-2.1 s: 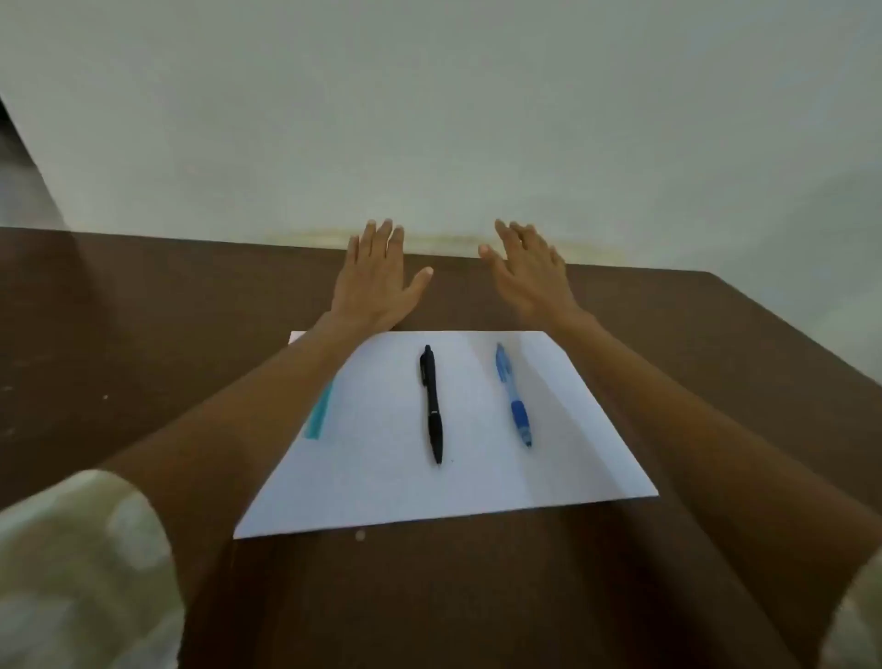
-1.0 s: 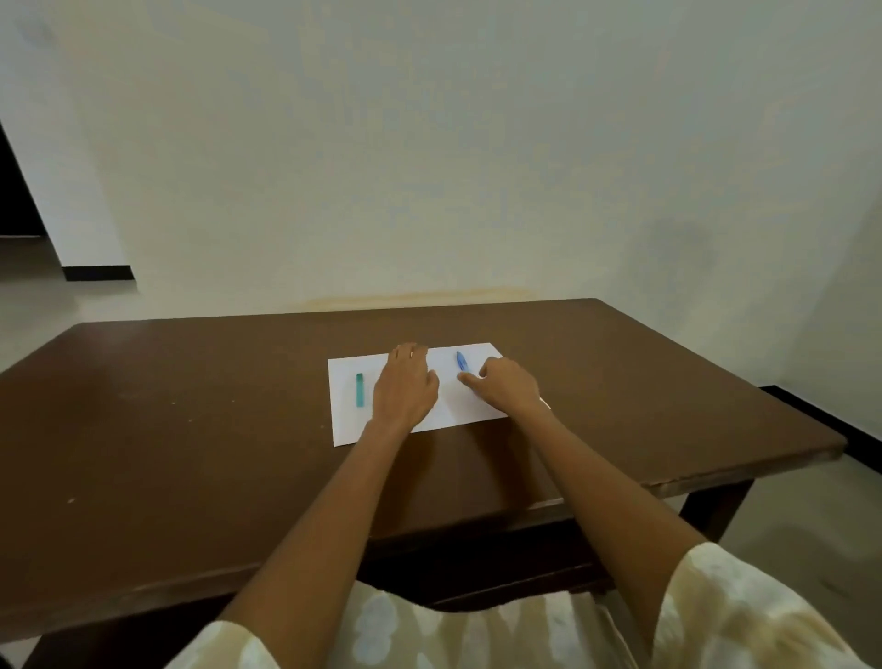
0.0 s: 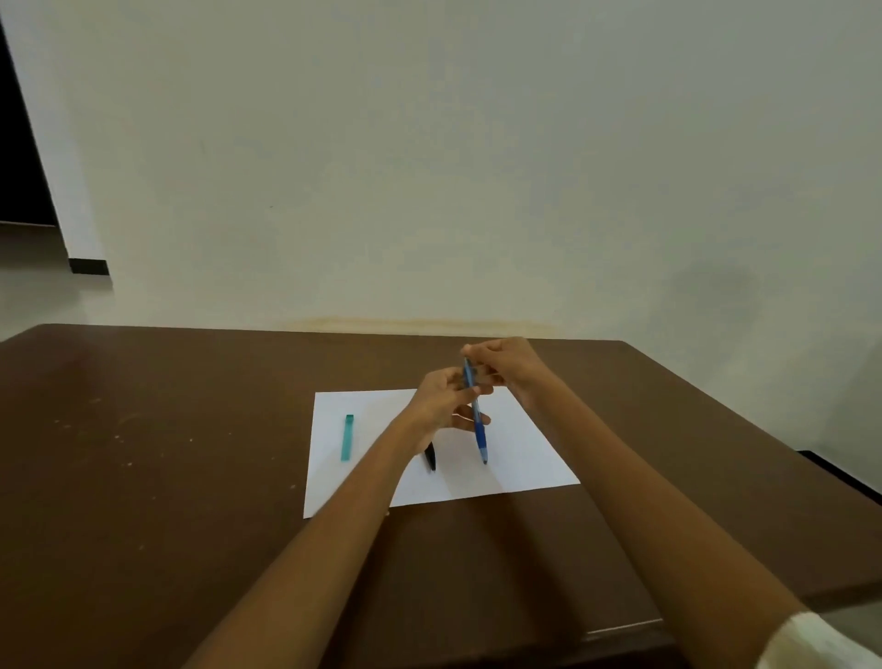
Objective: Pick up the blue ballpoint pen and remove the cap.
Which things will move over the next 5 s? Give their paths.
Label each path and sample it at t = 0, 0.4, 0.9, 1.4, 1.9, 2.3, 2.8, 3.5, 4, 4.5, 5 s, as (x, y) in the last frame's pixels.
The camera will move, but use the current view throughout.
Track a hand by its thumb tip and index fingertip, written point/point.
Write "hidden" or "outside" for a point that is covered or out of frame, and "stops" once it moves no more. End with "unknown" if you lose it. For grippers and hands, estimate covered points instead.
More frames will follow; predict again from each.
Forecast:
blue pen (mechanical pencil): (477, 411) (477, 416) (480, 419) (455, 416) (468, 417) (492, 406) (519, 386) (507, 376) (451, 394) (449, 394) (479, 404)
small translucent blue pen cap: (467, 360) (469, 369) (494, 362) (522, 355) (552, 347) (552, 347) (561, 354) (539, 351) (505, 370) (465, 393) hidden
left hand: (482, 386)/(485, 379) (478, 374)/(485, 380) (488, 379)/(488, 387) (461, 377)/(459, 383) (474, 381)/(467, 387) (499, 373)/(494, 382) (528, 359)/(521, 367) (513, 345)/(508, 354) (457, 363)/(452, 372) (456, 362)/(450, 371) (492, 365)/(485, 374)
right hand: (464, 347)/(463, 360) (463, 357)/(468, 369) (466, 352)/(477, 365) (478, 385)/(484, 397) (484, 388)/(484, 397) (496, 377)/(493, 385) (569, 357)/(568, 348) (542, 349)/(533, 347) (469, 382)/(466, 386) (467, 381)/(465, 383) (476, 352)/(473, 361)

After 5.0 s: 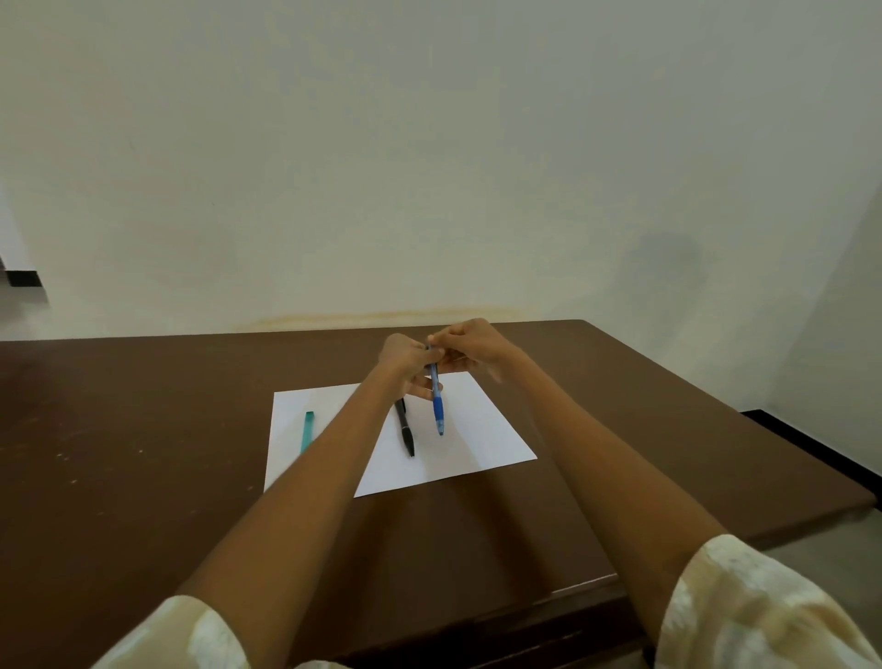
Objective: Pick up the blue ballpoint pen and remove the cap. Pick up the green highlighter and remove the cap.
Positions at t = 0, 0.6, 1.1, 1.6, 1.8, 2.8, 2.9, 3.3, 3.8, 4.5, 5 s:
blue pen (mechanical pencil): (436, 390) (432, 394) (425, 392) (447, 398) (466, 414) (458, 425) stops
teal refill tube: (306, 433) (306, 433) (306, 433) (306, 433) (306, 433) (304, 439) (301, 436) (288, 422) (283, 427) (281, 418) (313, 407)
small teal tube cap: (309, 415) (309, 415) (309, 415) (309, 415) (309, 415) hidden hidden hidden (301, 392) (304, 402) hidden
tiny grey eraser plug: (429, 345) (442, 363) (451, 376) hidden hidden (446, 378) stops
left hand: (446, 352)/(440, 361) (443, 361)/(436, 369) (432, 358)/(429, 367) (451, 361)/(444, 376) (428, 360)/(428, 374) (312, 415)/(292, 407) (299, 410)/(289, 402) (304, 395)/(297, 398) (299, 402)/(290, 406) (286, 390)/(280, 392) (304, 382)/(303, 390)
right hand: (430, 340)/(430, 349) (446, 353)/(446, 363) (454, 373)/(453, 372) (437, 386)/(442, 391) (454, 400)/(463, 406) (327, 405)/(334, 406) (324, 406)/(325, 410) (298, 386)/(301, 396) (300, 385)/(301, 396) (305, 372)/(317, 383) (307, 398)/(317, 410)

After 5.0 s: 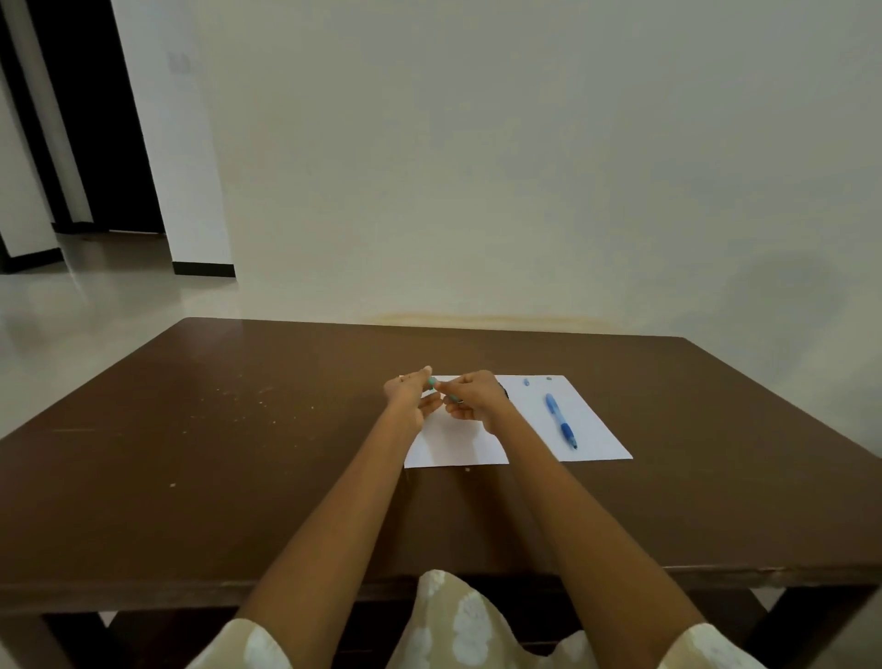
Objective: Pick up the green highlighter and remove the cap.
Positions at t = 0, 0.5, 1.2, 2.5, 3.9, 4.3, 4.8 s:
teal refill tube: (441, 389) (448, 377) (454, 364) (486, 372) (434, 386) (433, 385) (467, 405)
left hand: (432, 369)/(428, 376) (399, 378)/(432, 369) (411, 378)/(436, 367) (431, 375)/(440, 371) (382, 369)/(431, 375) (385, 364)/(430, 371) (431, 371)/(437, 372)
right hand: (436, 381)/(441, 393) (450, 374)/(449, 379) (460, 348)/(454, 359) (495, 362)/(487, 366) (422, 396)/(412, 393) (416, 393)/(414, 391) (431, 375)/(430, 384)

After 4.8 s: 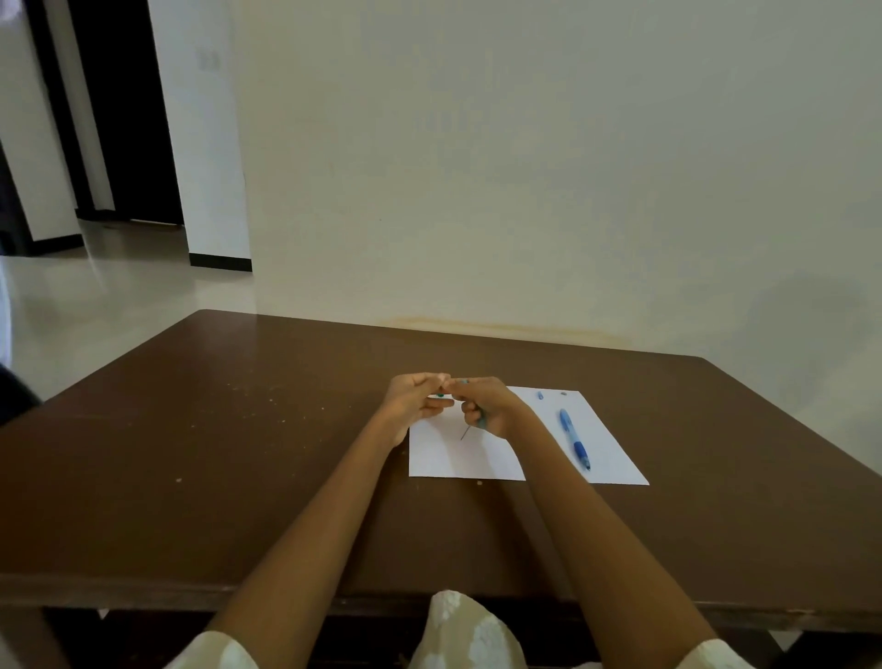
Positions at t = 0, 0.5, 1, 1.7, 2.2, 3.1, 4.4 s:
teal refill tube: (480, 417) (483, 394) (482, 372) (484, 379) (480, 374) (442, 358) (446, 377)
small teal tube cap: hidden hidden hidden hidden hidden (438, 395) (452, 352)
left hand: (444, 379)/(450, 380) (435, 366)/(437, 366) (443, 361)/(442, 362) (460, 367)/(459, 365) (465, 369)/(467, 356) (441, 342)/(439, 340) (450, 355)/(449, 356)
right hand: (444, 384)/(443, 392) (466, 362)/(459, 370) (505, 354)/(484, 365) (505, 365)/(489, 374) (496, 364)/(481, 377) (449, 386)/(450, 388) (453, 343)/(451, 342)

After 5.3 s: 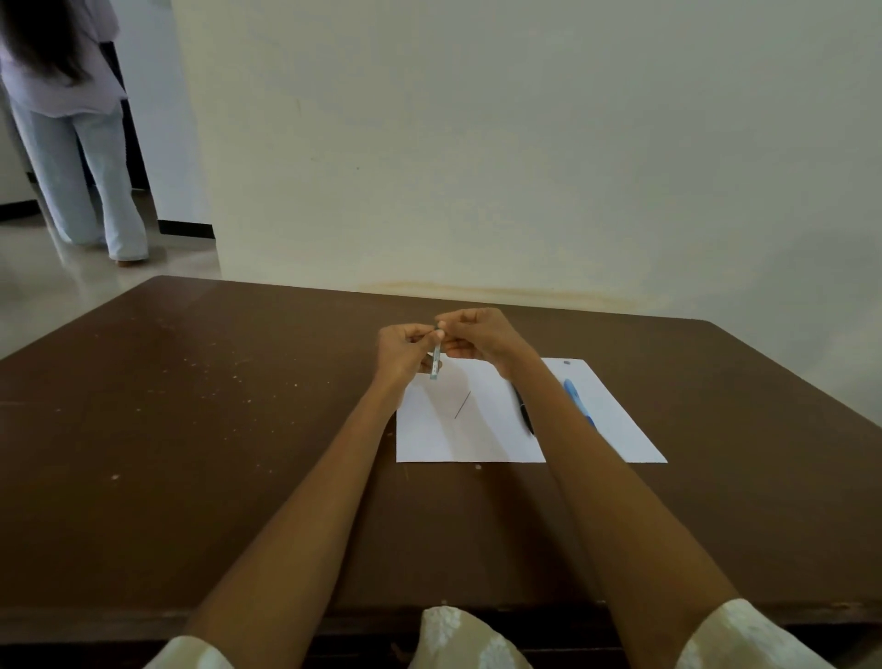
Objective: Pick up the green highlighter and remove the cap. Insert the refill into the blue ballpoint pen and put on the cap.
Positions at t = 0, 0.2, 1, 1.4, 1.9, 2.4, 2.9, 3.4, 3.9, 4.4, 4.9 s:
teal refill tube: (437, 356) (435, 359) (417, 375) hidden hidden hidden (416, 377) stops
small teal tube cap: (440, 328) (435, 335) (417, 358) hidden hidden hidden hidden hidden hidden (420, 359) (420, 359)
thin dark lead refill: (462, 404) (462, 404) (462, 404) (462, 404) (462, 404) (465, 401) (466, 401) (466, 397) (476, 389) hidden hidden
left hand: (441, 333)/(442, 335) (437, 333)/(437, 338) (414, 349)/(413, 346) (451, 385)/(449, 367) (461, 410)/(459, 387) (469, 417)/(460, 388) (469, 417)/(465, 382) (469, 417)/(465, 377) (481, 380)/(469, 344) (526, 353)/(527, 342) (523, 335)/(520, 334)
right hand: (439, 324)/(434, 323) (437, 329)/(434, 328) (426, 352)/(425, 354) (487, 386)/(480, 379) (484, 385)/(464, 382) (484, 384)/(464, 383) (485, 384)/(465, 382) (463, 382)/(475, 392) (470, 365)/(479, 373) (535, 330)/(532, 355) (560, 384)/(581, 382)

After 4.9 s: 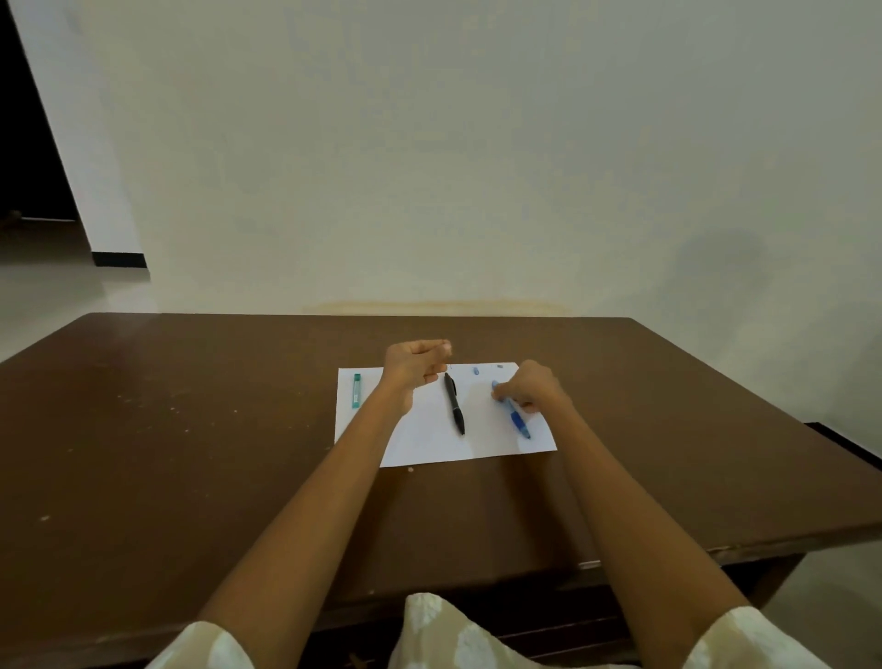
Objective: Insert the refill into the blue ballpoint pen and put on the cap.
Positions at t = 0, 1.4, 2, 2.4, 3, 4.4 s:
blue pen (mechanical pencil): (511, 410) (460, 368) (455, 374) (461, 364) (466, 354) (447, 350)
tiny grey eraser plug: (499, 367) hidden hidden hidden (503, 363) (460, 305)
left hand: (449, 347)/(448, 346) (425, 323)/(427, 318) (434, 333)/(440, 327) (443, 330)/(450, 328) (446, 317)/(450, 319) (460, 307)/(456, 304)
right hand: (491, 388)/(512, 384) (445, 352)/(429, 337) (443, 354)/(438, 349) (449, 341)/(447, 335) (504, 364)/(503, 370) (460, 293)/(454, 300)

